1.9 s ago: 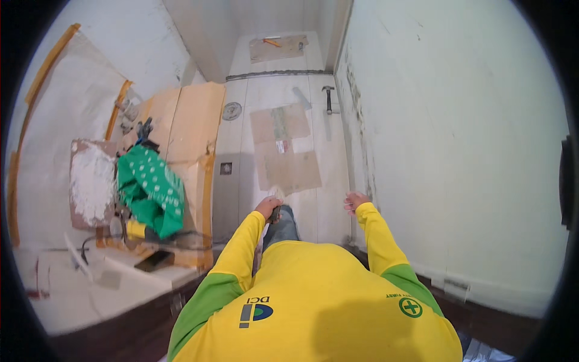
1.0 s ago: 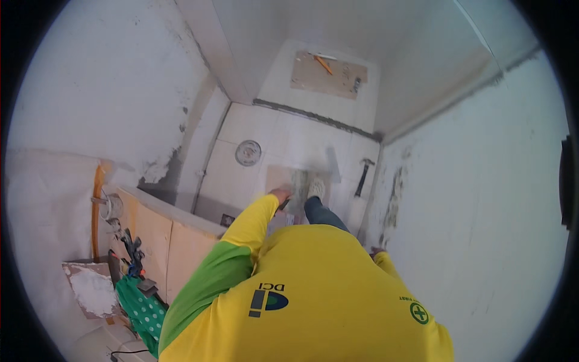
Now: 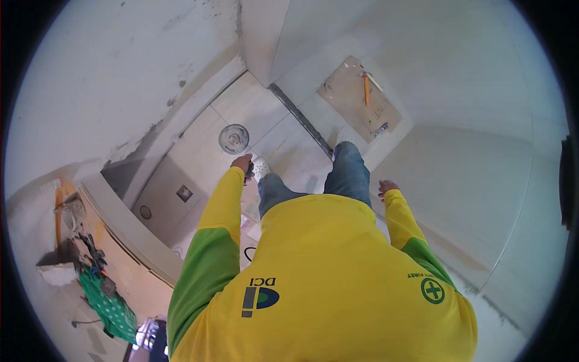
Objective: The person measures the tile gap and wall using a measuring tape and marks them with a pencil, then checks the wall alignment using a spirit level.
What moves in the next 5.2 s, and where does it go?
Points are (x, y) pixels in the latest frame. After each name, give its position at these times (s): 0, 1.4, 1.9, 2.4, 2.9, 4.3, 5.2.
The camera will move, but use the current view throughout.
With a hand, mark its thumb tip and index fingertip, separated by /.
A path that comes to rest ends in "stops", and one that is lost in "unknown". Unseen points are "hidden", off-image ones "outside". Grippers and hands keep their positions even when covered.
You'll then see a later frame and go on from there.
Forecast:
black and yellow tape measure: (249, 170) (268, 115) (256, 103) (263, 101) (251, 100) stops
yellow pencil: hidden hidden (273, 118) (281, 103) (279, 92) (280, 91) (278, 87)
left hand: (248, 154)/(248, 163) (271, 102)/(267, 103) (256, 93)/(254, 96) (262, 92)/(257, 93) (254, 96)/(252, 98) (252, 94)/(252, 92) (252, 95)/(251, 93)
right hand: (371, 182)/(373, 181) (265, 159)/(270, 165) (270, 108)/(270, 111) (264, 97)/(267, 97) (266, 84)/(269, 85) (268, 82)/(268, 83) (282, 85)/(279, 86)

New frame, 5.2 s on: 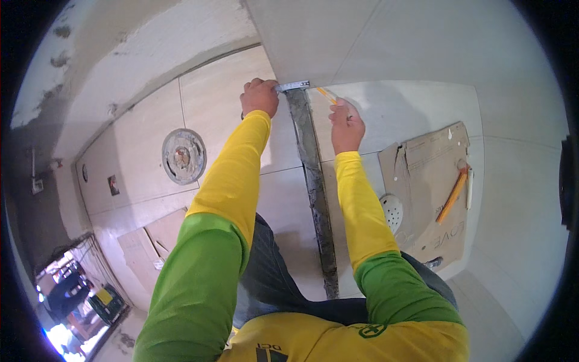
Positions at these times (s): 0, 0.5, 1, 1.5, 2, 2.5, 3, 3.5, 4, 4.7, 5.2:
black and yellow tape measure: (270, 91) (271, 92) (271, 94) (272, 92) (273, 92) (272, 93) (271, 92) (269, 92) (270, 91) (252, 109) (310, 219)
yellow pencil: (331, 100) (329, 99) (332, 100) (333, 99) (330, 99) (324, 99) (321, 98) (320, 98) (320, 99) (348, 102) (362, 111)
left hand: (272, 86)/(275, 83) (274, 90)/(276, 86) (274, 90)/(277, 87) (274, 86)/(277, 84) (276, 86)/(278, 83) (275, 87)/(277, 84) (275, 87)/(275, 83) (274, 86)/(274, 84) (274, 87)/(274, 85) (267, 100)/(267, 100) (323, 219)/(318, 214)
right hand: (342, 100)/(337, 99) (337, 102)/(334, 99) (340, 101)/(336, 100) (342, 100)/(338, 98) (336, 102)/(334, 98) (327, 103)/(326, 99) (325, 103)/(324, 98) (324, 103)/(324, 98) (324, 104)/(323, 99) (352, 103)/(351, 102) (362, 110)/(360, 107)

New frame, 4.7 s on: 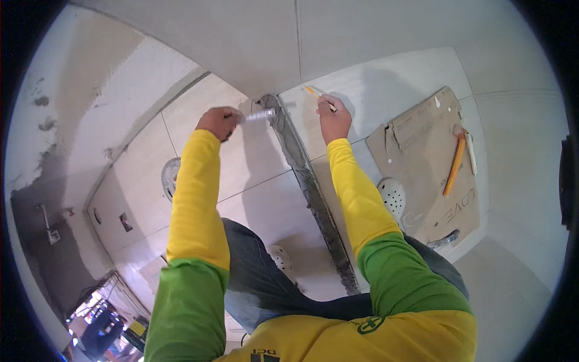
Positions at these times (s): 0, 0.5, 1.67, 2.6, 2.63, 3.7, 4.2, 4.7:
black and yellow tape measure: (229, 127) (303, 220) (283, 214) (308, 171) (311, 166) (415, 129) (425, 144) (439, 171)
yellow pencil: (319, 97) (333, 103) (311, 107) (342, 146) (339, 145) hidden hidden hidden
left hand: (241, 115)/(242, 115) (316, 218)/(312, 214) (307, 211)/(296, 209) (319, 159)/(312, 164) (316, 152)/(311, 157) (318, 176)/(313, 154) (316, 157)/(307, 136) (310, 235)/(300, 217)
right hand: (324, 97)/(323, 96) (333, 102)/(331, 99) (307, 95)/(317, 105) (335, 162)/(333, 155) (329, 167)/(326, 156) (440, 130)/(443, 126) (431, 120)/(433, 111) (388, 145)/(387, 140)

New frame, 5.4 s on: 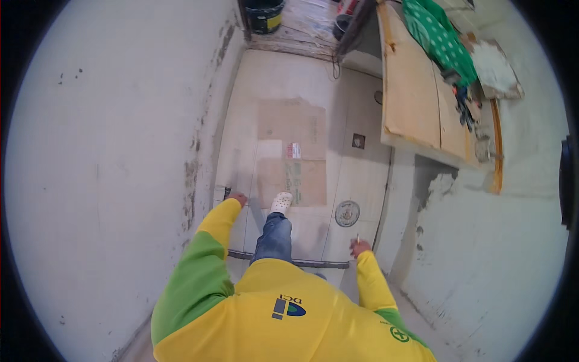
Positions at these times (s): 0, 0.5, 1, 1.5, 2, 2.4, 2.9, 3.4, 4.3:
yellow pencil: (357, 241) (344, 137) (331, 43) (346, 29) outside outside hidden hidden hidden
left hand: (247, 198)/(244, 197) (247, 187)/(248, 190) (230, 132)/(231, 136) (246, 41)/(245, 43) outside/(282, 4) outside outside outside outside
right hand: (349, 239)/(350, 245) (341, 139)/(340, 141) (323, 43)/(323, 49) (342, 30)/(342, 34) outside outside outside outside outside

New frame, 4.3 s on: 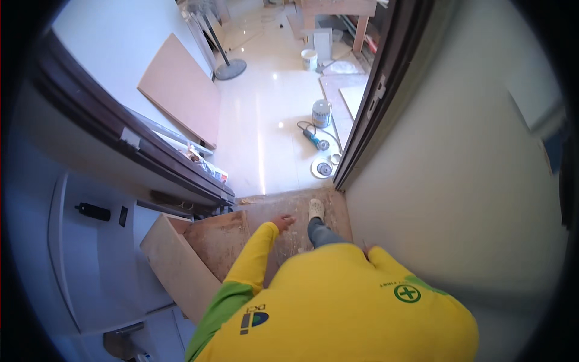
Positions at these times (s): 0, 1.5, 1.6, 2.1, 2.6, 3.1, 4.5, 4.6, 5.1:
yellow pencil: hidden (330, 146) (328, 149) (343, 177) (348, 178) (351, 180) (332, 152) (320, 148) (292, 158)
silver and yellow spirit level: hidden (378, 140) (378, 140) (363, 173) (364, 178) (366, 181) (363, 144) (352, 135) (292, 133)
left hand: (295, 220)/(293, 218) (280, 98)/(278, 100) (281, 103)/(281, 104) (281, 118)/(284, 118) (281, 118)/(284, 118) (280, 118)/(282, 118) (279, 121)/(279, 121) (279, 119)/(280, 120) (313, 116)/(318, 118)
right hand: (358, 252)/(362, 252) (321, 147)/(324, 151) (321, 144)/(322, 148) (341, 171)/(341, 179) (346, 173)/(346, 180) (348, 178)/(348, 183) (338, 150)/(336, 150) (326, 147)/(324, 148) (292, 151)/(287, 161)

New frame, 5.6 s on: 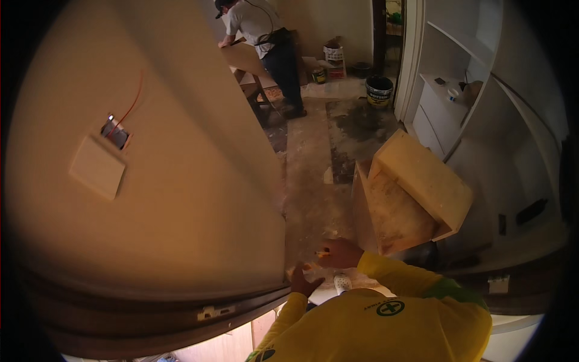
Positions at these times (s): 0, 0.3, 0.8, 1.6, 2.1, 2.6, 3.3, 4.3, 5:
yellow pencil: (322, 253) (305, 204) (327, 118) (353, 83) (373, 67) (389, 55) (411, 52) hidden hidden
silver and yellow spirit level: (306, 268) (298, 222) (284, 151) (298, 67) (329, 39) (355, 34) (390, 29) (430, 22) (433, 20)
left hand: (322, 278)/(302, 262) (307, 228)/(294, 212) (293, 143)/(286, 142) (306, 53)/(302, 54) (334, 32)/(333, 32) (358, 27)/(358, 27) (394, 25)/(394, 26) (398, 13)/(396, 13) (382, 14)/(379, 15)
right hand: (323, 260)/(325, 250) (301, 209)/(308, 202) (319, 116)/(323, 123) (348, 87)/(351, 86) (365, 105)/(363, 104) (387, 54)/(386, 56) (410, 50)/(410, 53) (433, 32)/(433, 32) (436, 32)/(437, 32)

